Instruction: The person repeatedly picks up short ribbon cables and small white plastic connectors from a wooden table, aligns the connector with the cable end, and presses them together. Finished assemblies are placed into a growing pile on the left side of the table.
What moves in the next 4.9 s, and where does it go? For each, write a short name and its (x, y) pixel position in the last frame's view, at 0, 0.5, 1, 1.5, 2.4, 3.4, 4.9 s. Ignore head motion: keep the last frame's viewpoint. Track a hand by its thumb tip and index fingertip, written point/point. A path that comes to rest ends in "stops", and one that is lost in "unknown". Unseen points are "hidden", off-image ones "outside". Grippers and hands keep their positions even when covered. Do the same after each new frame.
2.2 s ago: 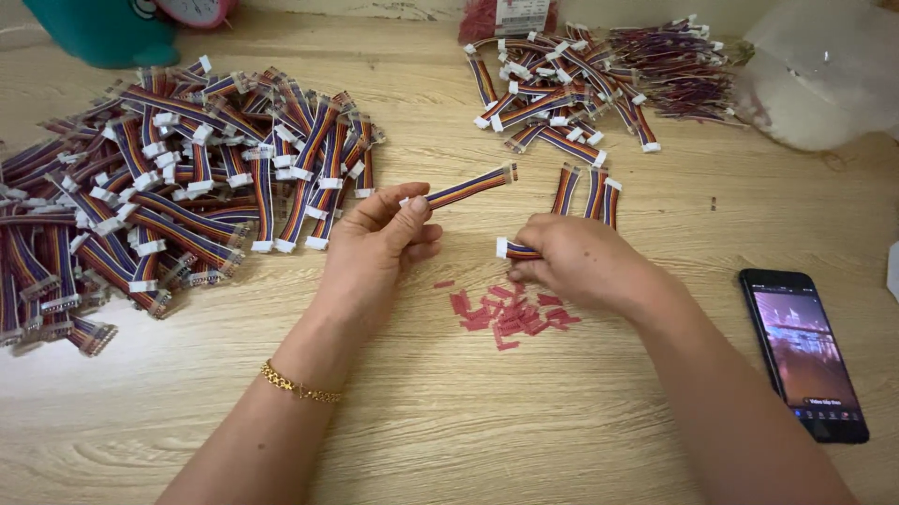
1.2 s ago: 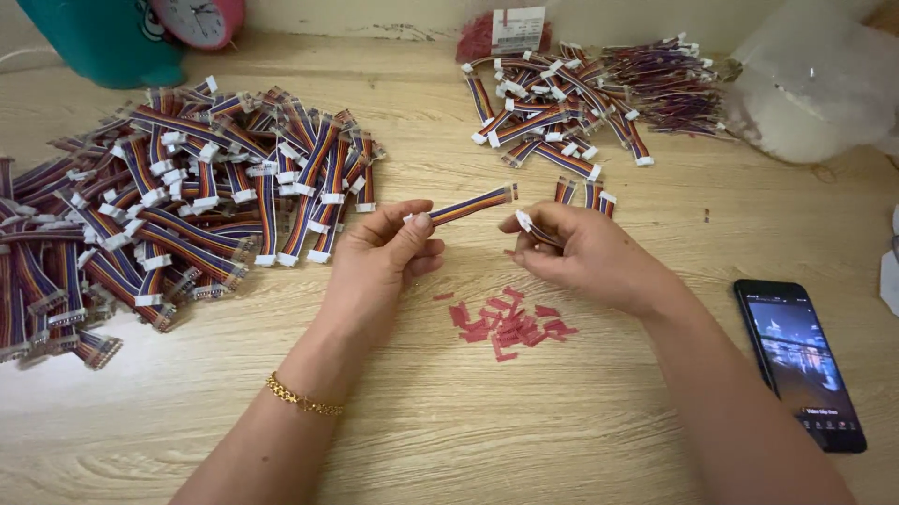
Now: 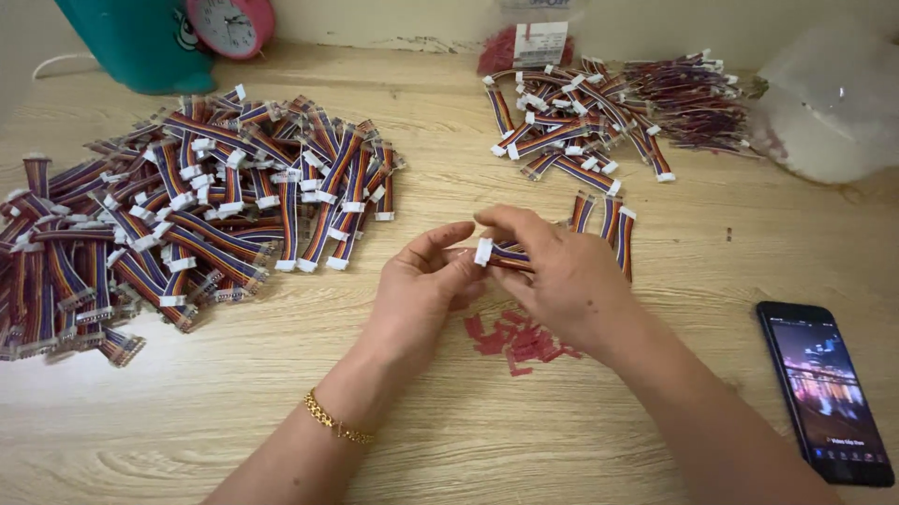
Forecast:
striped ribbon cable with white connector: (508, 258) (523, 254) (528, 258) (535, 264) (540, 248) (524, 273) (563, 243)
striped ribbon cable with white connector: (468, 252) (486, 256) (498, 265) (499, 267) (493, 245) (509, 268) (380, 198)
striped ribbon cable with white connector: (580, 215) (580, 215) (580, 215) (580, 215) (580, 215) (580, 215) (552, 211)
left hand: (481, 255)/(468, 233) (481, 255)/(464, 225) (482, 264)/(471, 224) (482, 262)/(472, 226) (474, 253)/(461, 221) (496, 276)/(499, 257) (436, 228)/(439, 200)
right hand: (500, 262)/(484, 213) (494, 267)/(484, 236) (501, 271)/(495, 251) (496, 278)/(499, 263) (514, 253)/(522, 234) (511, 270)/(518, 278) (541, 253)/(551, 238)

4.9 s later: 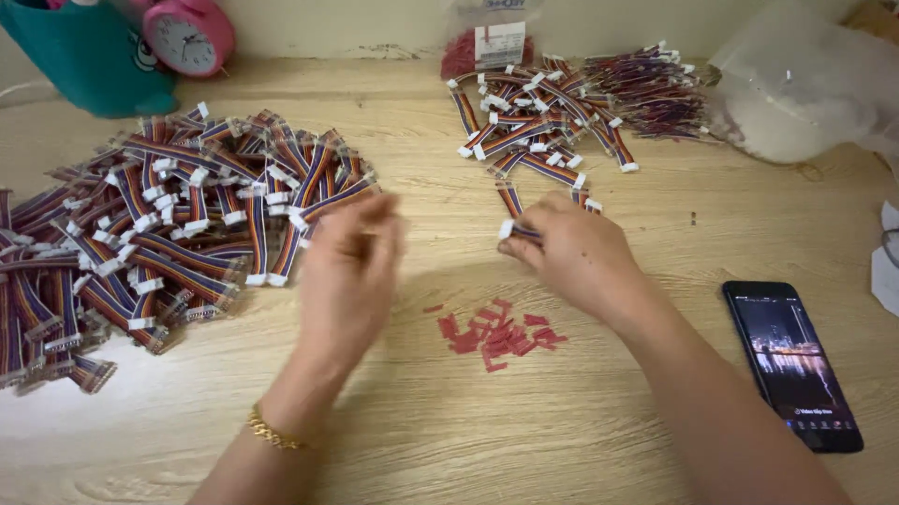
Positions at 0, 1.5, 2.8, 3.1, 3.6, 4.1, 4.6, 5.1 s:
striped ribbon cable with white connector: (528, 234) (512, 219) (505, 239) (509, 238) (479, 270) (496, 260) (502, 267) (506, 266)
striped ribbon cable with white connector: (511, 203) (408, 197) (448, 236) (453, 251) (459, 258) stops
left hand: (398, 227)/(399, 200) (371, 207)/(372, 192) (424, 233)/(427, 224) (434, 239)/(438, 231) (455, 247)/(442, 231) (446, 248)/(428, 224) (443, 246)/(435, 222) (439, 247)/(435, 228)
right hand: (507, 246)/(517, 230) (504, 223)/(495, 217) (473, 250)/(485, 264) (480, 247)/(476, 240) (464, 281)/(456, 242) (456, 265)/(448, 243) (460, 267)/(457, 247) (453, 262)/(446, 243)

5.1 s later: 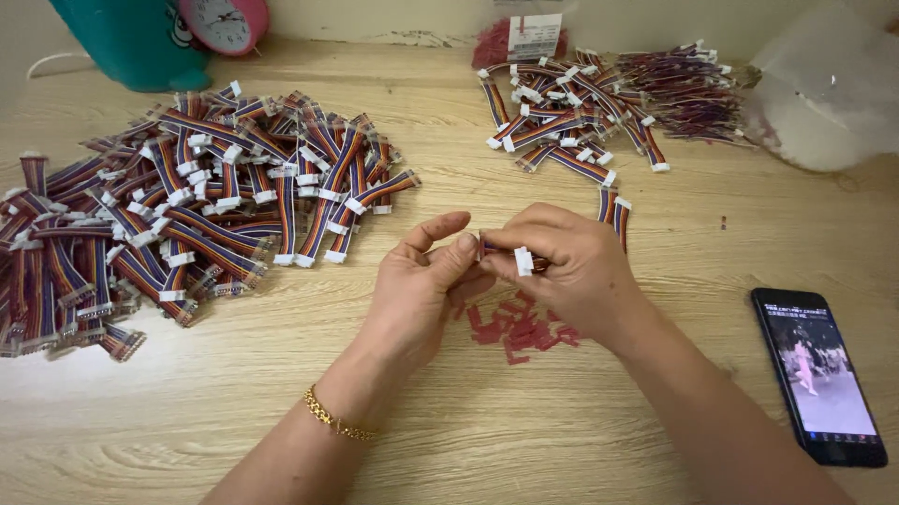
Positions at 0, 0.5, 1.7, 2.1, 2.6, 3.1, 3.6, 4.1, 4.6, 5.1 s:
striped ribbon cable with white connector: (541, 264) (541, 264) (524, 256) (531, 255) (531, 262) (524, 258) (630, 221) (631, 203) (542, 251) (543, 241)
striped ribbon cable with white connector: (501, 251) (503, 249) (489, 244) (493, 248) (496, 258) (489, 255) (308, 162) (287, 166) stops
striped ribbon cable with white connector: (621, 224) (621, 224) (621, 224) (621, 224) (621, 224) (621, 224) (621, 224) (640, 239) (506, 273) (459, 206)
left hand: (470, 241)/(464, 223) (470, 242)/(475, 231) (469, 242)/(466, 225) (478, 252)/(480, 235) (491, 265)/(493, 249) (484, 256)/(483, 239) (336, 185)/(304, 146) (434, 231)/(437, 191) (495, 254)/(494, 238) (424, 208)/(426, 198)
right hand: (486, 257)/(481, 237) (490, 254)/(486, 233) (511, 263)/(486, 237) (512, 256)/(535, 258) (516, 262)/(532, 270) (506, 255)/(510, 260) (598, 246)/(639, 248) (604, 234)/(628, 230) (521, 279)/(522, 272) (511, 252)/(506, 251)

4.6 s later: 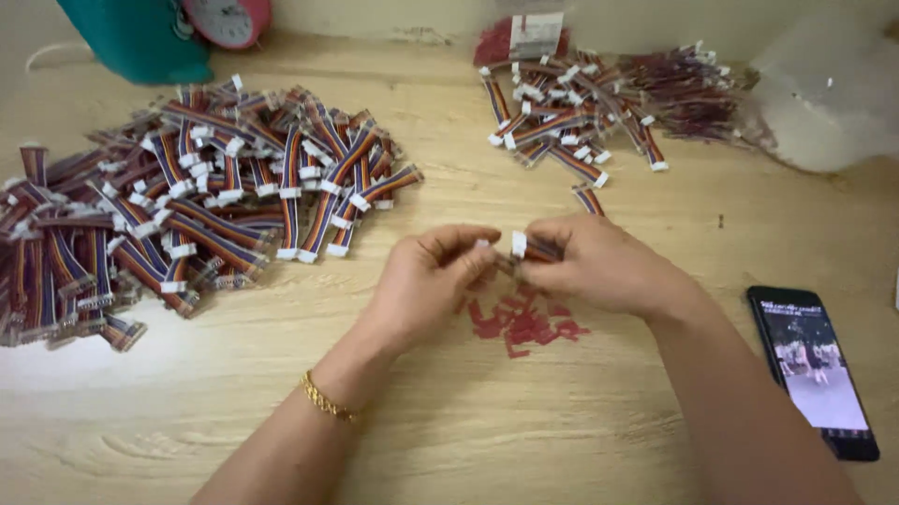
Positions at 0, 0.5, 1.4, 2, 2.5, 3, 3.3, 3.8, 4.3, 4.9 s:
striped ribbon cable with white connector: (542, 250) (545, 239) (537, 227) (526, 221) (515, 236) (529, 240) (536, 229) (517, 247) (529, 240) (535, 247)
striped ribbon cable with white connector: (511, 269) (466, 202) (473, 218) (496, 242) (490, 241) (506, 285) (518, 247) (484, 252) (497, 247) (499, 247)
small red plastic clip: hidden hidden hidden hidden hidden hidden (494, 244) (474, 249) (483, 247) hidden
left hand: (496, 252)/(495, 237) (426, 205)/(427, 196) (445, 215)/(446, 208) (486, 241)/(481, 229) (474, 236)/(466, 227) (479, 245)/(459, 218) (477, 238)/(473, 229) (465, 224)/(465, 212) (472, 234)/(470, 227) (471, 235)/(470, 219)
right hand: (521, 277)/(522, 270) (513, 250)/(508, 249) (503, 240)/(497, 233) (505, 227)/(500, 233) (486, 240)/(495, 233) (494, 263)/(484, 245) (497, 252)/(502, 223) (477, 256)/(477, 230) (490, 254)/(485, 229) (482, 253)/(484, 238)

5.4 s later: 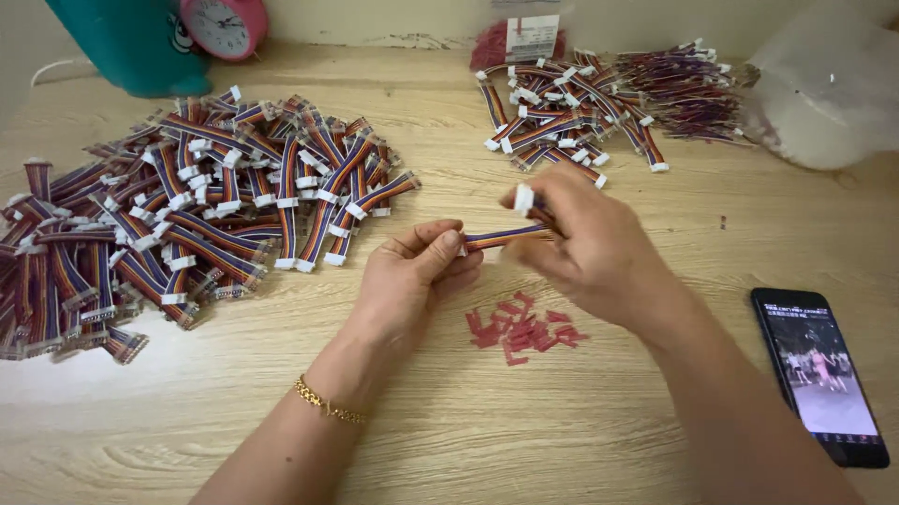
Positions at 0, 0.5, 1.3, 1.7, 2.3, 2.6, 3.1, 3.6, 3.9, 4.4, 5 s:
striped ribbon cable with white connector: (544, 212) (505, 252) (499, 251) (620, 205) (545, 208) (593, 173) (547, 263) (531, 262) (538, 245) (537, 224) (507, 251)
striped ribbon cable with white connector: (503, 237) (494, 243) (487, 245) (291, 167) stops
striped ribbon cable with white connector: (584, 212) (584, 212) (584, 212) (598, 219) (523, 203) (515, 221) (467, 191) (481, 201) (484, 205) (486, 234) (468, 245)
left hand: (458, 236)/(460, 229) (463, 240)/(466, 226) (472, 243)/(476, 227) (304, 173)/(278, 152) (514, 268)/(506, 241) (488, 254)/(485, 241) (428, 214)/(432, 203) (440, 222)/(443, 206) (444, 224)/(447, 211) (469, 238)/(465, 222) (470, 250)/(457, 214)
right hand: (493, 247)/(518, 206) (496, 253)/(514, 261) (492, 249)/(503, 251) (584, 244)/(628, 237) (496, 225)/(513, 223) (547, 177)/(558, 175) (532, 295)/(542, 289) (521, 289)/(541, 284) (513, 267)/(502, 269) (502, 234)/(499, 243) (491, 254)/(475, 219)

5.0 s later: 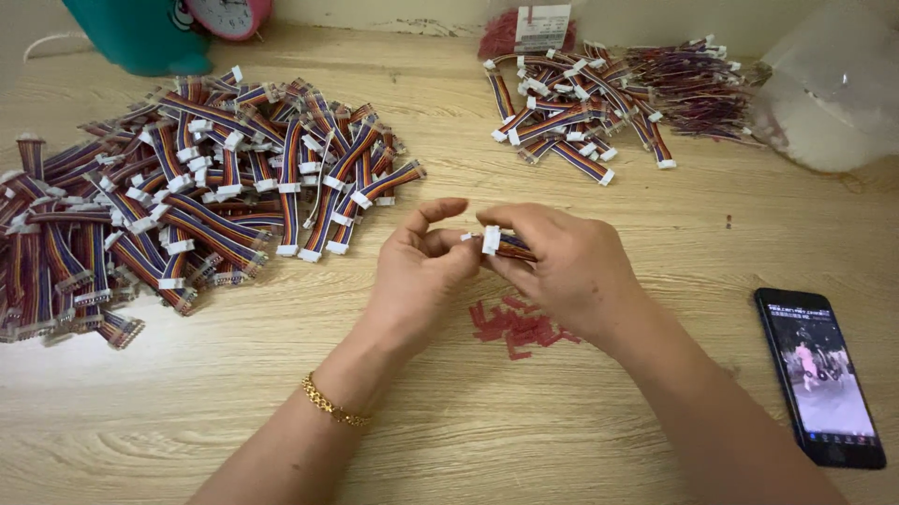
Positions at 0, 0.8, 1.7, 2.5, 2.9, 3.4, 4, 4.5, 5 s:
striped ribbon cable with white connector: (514, 247) (539, 242) (545, 230) (519, 249) (514, 249) (644, 158) (615, 183) (546, 251) (586, 186)
striped ribbon cable with white connector: (478, 240) (500, 244) (498, 231) (492, 245) (491, 247) (366, 134) (304, 143) stops
striped ribbon cable with white connector: (582, 161) (582, 161) (582, 161) (582, 161) (582, 161) (582, 161) (577, 173) (502, 228) (517, 228)
left hand: (475, 244)/(462, 207) (486, 245)/(473, 204) (472, 235)/(472, 216) (482, 249)/(483, 233) (487, 251)/(490, 235) (337, 164)/(324, 143) (452, 233)/(446, 182) (514, 255)/(526, 256) (484, 250)/(499, 249)
right hand: (498, 250)/(482, 213) (500, 256)/(491, 235) (500, 244)/(503, 195) (516, 248)/(532, 245) (514, 245)/(522, 243) (613, 177)/(632, 155) (587, 196)/(610, 191) (502, 248)/(509, 277) (536, 192)/(543, 198)

